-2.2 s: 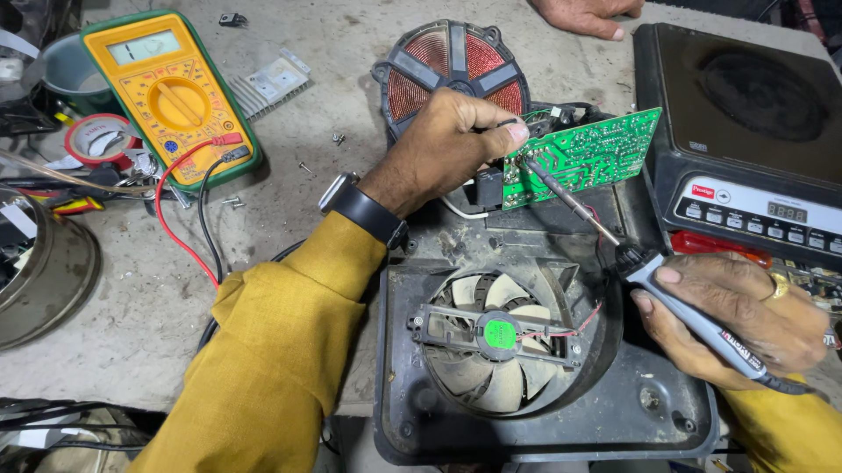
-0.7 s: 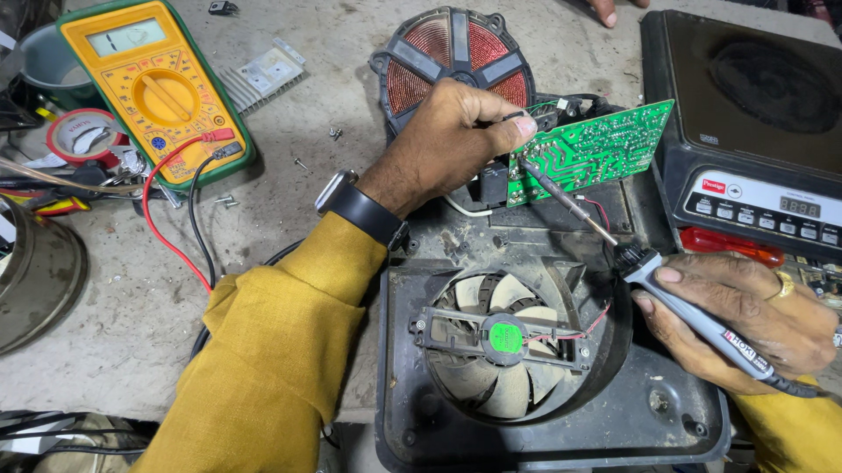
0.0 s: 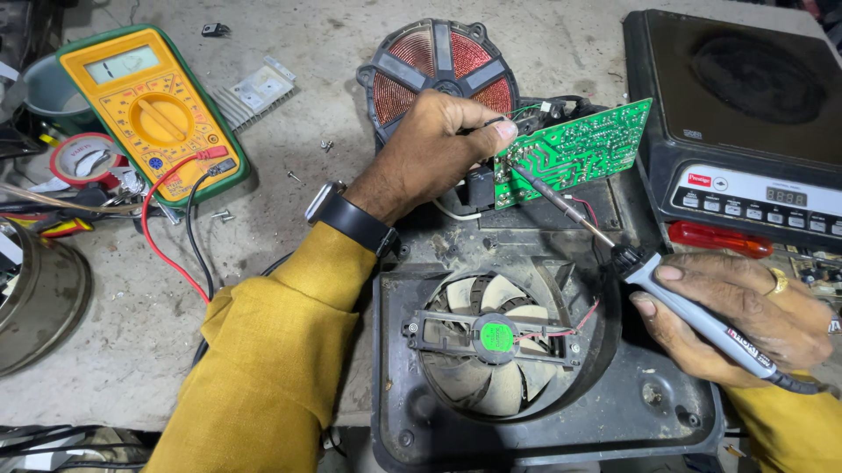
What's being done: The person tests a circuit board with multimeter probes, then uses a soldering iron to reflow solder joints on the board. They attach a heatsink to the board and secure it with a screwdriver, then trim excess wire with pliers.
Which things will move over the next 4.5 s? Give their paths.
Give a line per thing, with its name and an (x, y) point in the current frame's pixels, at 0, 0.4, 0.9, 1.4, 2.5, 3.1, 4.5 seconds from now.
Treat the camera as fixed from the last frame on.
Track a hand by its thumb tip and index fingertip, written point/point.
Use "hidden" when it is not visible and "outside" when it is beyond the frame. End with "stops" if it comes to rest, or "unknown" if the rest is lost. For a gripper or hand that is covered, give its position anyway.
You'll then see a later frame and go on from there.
green circuit board: (572, 152) (559, 153) (503, 143) (540, 149) (571, 152) stops
grey-handled soldering iron: (647, 275) (824, 367) outside outside (634, 268) stops
left hand: (510, 131)/(510, 142) (490, 134)/(496, 136) (441, 122)/(443, 140) (471, 131)/(471, 128) (514, 131)/(513, 139) stops
right hand: (642, 287)/(669, 261) (801, 378)/outside outside outside (640, 297)/(660, 269) (640, 291)/(659, 265) (646, 295)/(668, 266)

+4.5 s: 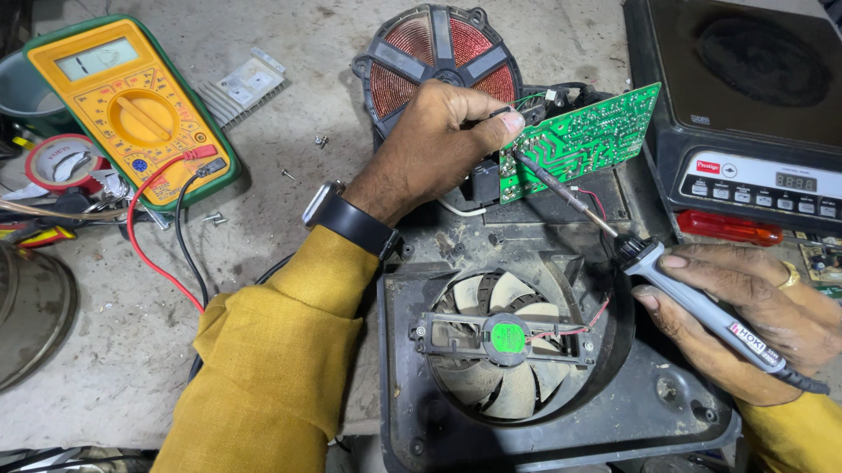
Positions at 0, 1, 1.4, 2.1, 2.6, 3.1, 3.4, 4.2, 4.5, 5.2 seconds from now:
green circuit board: (579, 142) (572, 145) (560, 142) (539, 139) (571, 145) stops
grey-handled soldering iron: (647, 263) (652, 258) outside outside (652, 258) (645, 264) (642, 264) (644, 265) (644, 265) (635, 266)
left hand: (520, 121)/(517, 137) (503, 130)/(501, 138) (487, 129)/(493, 127) (466, 125)/(467, 125) (511, 125)/(513, 139) (519, 127)/(514, 153) (519, 126)/(515, 151) (517, 126)/(513, 151) (518, 127)/(512, 152) (517, 128)/(513, 120)
right hand: (657, 288)/(680, 258) (664, 299)/(681, 256) (826, 431)/outside outside (665, 287)/(684, 252) (652, 292)/(660, 273) (654, 296)/(658, 269) (653, 292)/(659, 270) (653, 292)/(659, 260) (643, 292)/(654, 262)

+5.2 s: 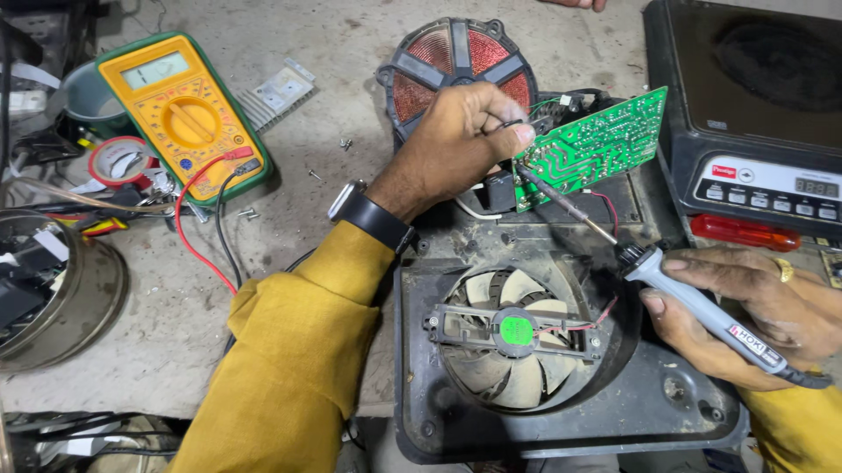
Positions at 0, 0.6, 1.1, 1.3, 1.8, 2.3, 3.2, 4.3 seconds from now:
green circuit board: (588, 147) (591, 148) (594, 149) (593, 150) (592, 150) (604, 155) (607, 155) (613, 157)
grey-handled soldering iron: (647, 268) (650, 274) (659, 273) (656, 273) (645, 280) (663, 294) (663, 290) (663, 297)
left hand: (531, 133)/(528, 125) (533, 138)/(527, 135) (534, 138)/(531, 128) (535, 138)/(533, 128) (528, 142)/(528, 139) (538, 150)/(534, 150) (538, 153)/(539, 145) (536, 157)/(534, 152)
right hand: (655, 294)/(666, 265) (654, 290)/(686, 264) (662, 290)/(698, 267) (657, 290)/(690, 266) (652, 297)/(678, 277) (667, 310)/(695, 284) (674, 310)/(698, 282) (667, 311)/(694, 286)

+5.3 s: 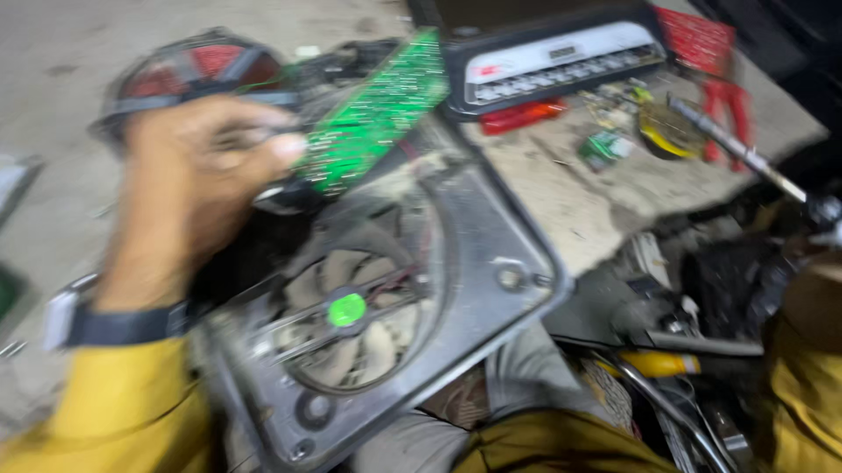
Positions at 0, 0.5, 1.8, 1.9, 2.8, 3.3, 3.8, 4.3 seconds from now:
green circuit board: (371, 118) (345, 117) (380, 130) (377, 126) (374, 117) stops
grey-handled soldering iron: (826, 221) (827, 253) hidden hidden hidden hidden hidden hidden
finned aluminium heatsink: (13, 184) (13, 184) (13, 184) (13, 184) (42, 165) (238, 93) (295, 117) (301, 106)
left hand: (297, 142)/(288, 122) (294, 150)/(284, 130) (334, 155)/(300, 68) (332, 145)/(288, 44) outside (222, 102)/(191, 60) (306, 144)/(288, 81) (322, 145)/(288, 65)
right hand: (799, 246)/(800, 241) outside (364, 123)/(354, 104) (367, 121)/(351, 93) (342, 144)/(306, 121) (341, 141)/(305, 117) (345, 139)/(310, 108) (331, 129)/(363, 52)

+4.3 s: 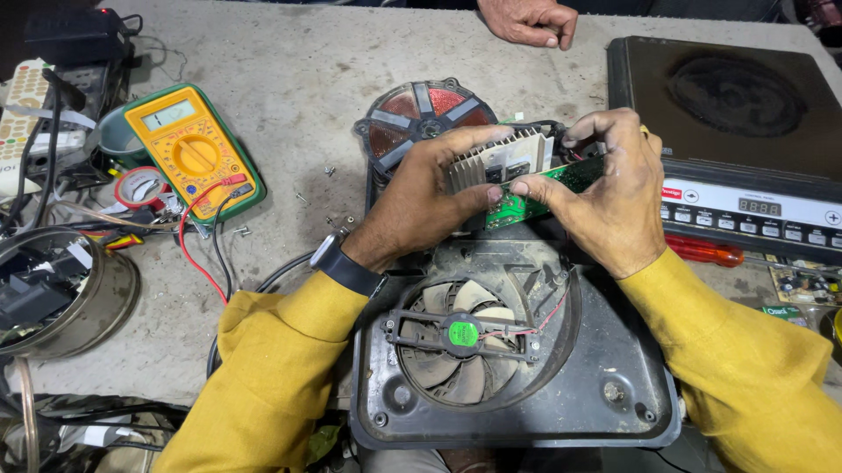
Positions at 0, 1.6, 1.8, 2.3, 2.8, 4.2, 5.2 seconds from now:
green circuit board: (553, 191) (535, 184) (534, 185) (535, 184) (536, 174) (584, 185) hidden
finned aluminium heatsink: (500, 160) (479, 147) (478, 148) (481, 148) (482, 150) (530, 165) hidden
small metal screw: (329, 169) (329, 169) (329, 169) (329, 169) (329, 169) (329, 169) (322, 196)
left hand: (501, 196)/(511, 130) (484, 179)/(487, 130) (481, 180)/(484, 128) (480, 179)/(483, 127) (471, 177)/(474, 128) (532, 192)/(550, 125) (565, 218)/(577, 199)
right hand: (515, 187)/(576, 143) (519, 163)/(539, 144) (520, 163)/(538, 147) (515, 162)/(533, 145) outside (576, 230)/(582, 208) (341, 200)/(337, 192)

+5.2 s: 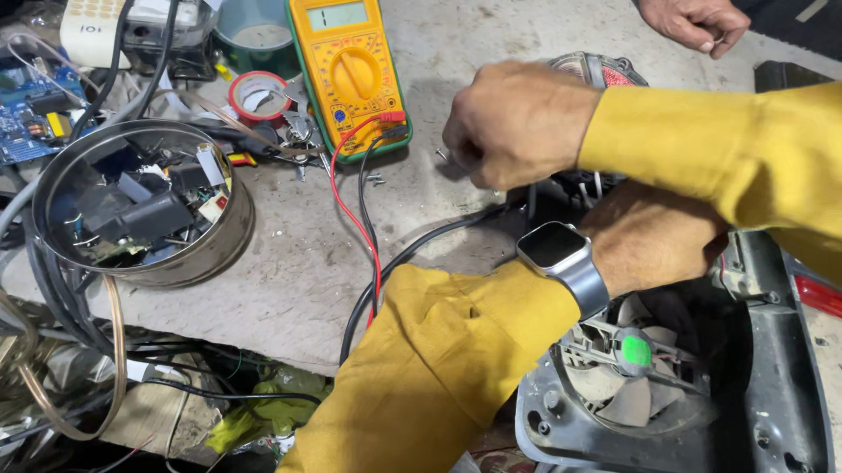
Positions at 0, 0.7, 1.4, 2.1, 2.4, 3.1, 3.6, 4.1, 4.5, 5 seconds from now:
green circuit board: hidden (708, 196) (701, 194) (686, 211) (692, 214) (701, 216) (712, 187) (705, 185) stops
finned aluminium heatsink: hidden (647, 149) (632, 143) (644, 150) (648, 157) (639, 150) (644, 147) (637, 143) stops
red-handled screwdriver: (818, 292) (818, 292) (818, 292) (818, 292) (818, 292) (804, 292) (794, 292) (792, 305) outside outside
small metal screw: (450, 158) (680, 168) (650, 163) (653, 168) (658, 167) hidden hidden hidden hidden hidden
left hand: (709, 242)/(723, 225) (646, 189)/(666, 129) (634, 185)/(643, 127) (654, 189)/(666, 122) (663, 192)/(678, 120) (646, 182)/(665, 126) (639, 177)/(656, 122) (629, 176)/(650, 122) (629, 176)/(644, 123) (631, 176)/(640, 124)
right hand: (488, 169)/(478, 158) (705, 183)/(709, 168) (671, 178)/(685, 169) (670, 178)/(681, 162) (671, 183)/(678, 162) (689, 189)/(751, 145) (790, 305)/(822, 293) (830, 325)/(817, 285) outside outside

